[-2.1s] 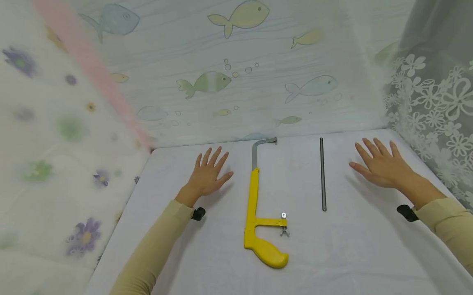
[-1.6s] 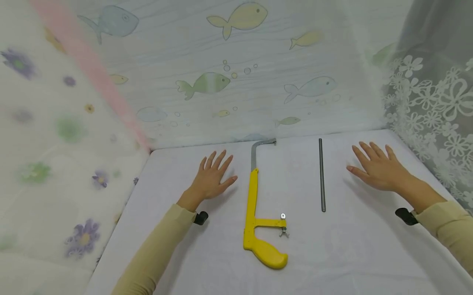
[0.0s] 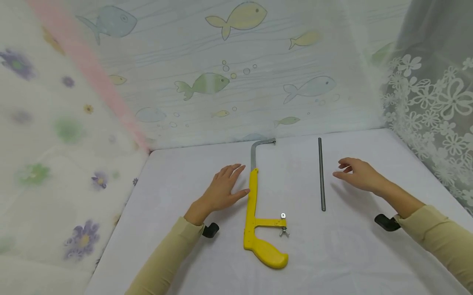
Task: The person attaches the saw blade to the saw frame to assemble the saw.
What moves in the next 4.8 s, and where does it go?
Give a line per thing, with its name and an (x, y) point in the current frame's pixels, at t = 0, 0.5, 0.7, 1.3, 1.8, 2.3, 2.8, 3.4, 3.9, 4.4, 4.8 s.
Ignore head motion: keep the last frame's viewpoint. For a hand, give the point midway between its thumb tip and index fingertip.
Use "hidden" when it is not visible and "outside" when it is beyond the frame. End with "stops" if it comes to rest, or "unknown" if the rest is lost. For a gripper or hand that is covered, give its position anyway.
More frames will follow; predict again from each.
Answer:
dark metal saw blade: (321, 175) (321, 175) (321, 175) (321, 175) (321, 175) (322, 174) (321, 174) (320, 174) (320, 174) (318, 174) (310, 174)
left hand: (245, 178) (248, 181) (249, 182) (257, 193) (262, 202) (267, 210) (273, 220) (279, 229) stops
right hand: (333, 168) (330, 172) (329, 173) (325, 177) (323, 179) (322, 180) (323, 180) (322, 179) (322, 181) (317, 180) (309, 179)

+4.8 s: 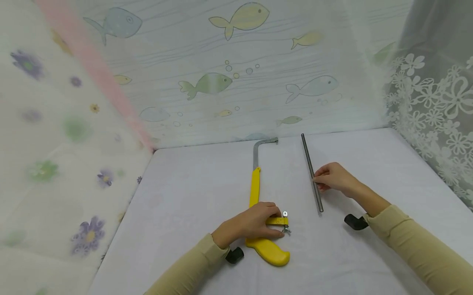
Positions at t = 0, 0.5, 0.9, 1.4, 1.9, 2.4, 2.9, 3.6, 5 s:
dark metal saw blade: (312, 173) (308, 174) (306, 174) (302, 176) (297, 178) (291, 179) (287, 178) (286, 176) (282, 177)
right hand: (311, 178) (308, 180) (306, 181) (301, 183) (296, 185) (291, 186) (287, 184) (286, 183) (282, 185)

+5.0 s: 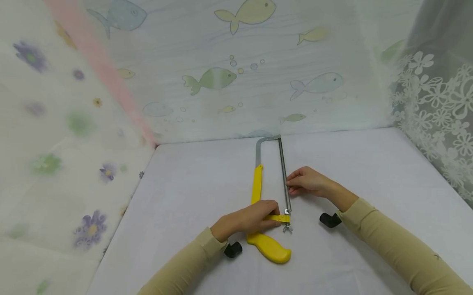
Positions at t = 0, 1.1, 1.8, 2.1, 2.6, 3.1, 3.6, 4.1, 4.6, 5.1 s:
right hand: (284, 183) (283, 185) (288, 200) (289, 213) (289, 236) (291, 235) (286, 235) (288, 235) stops

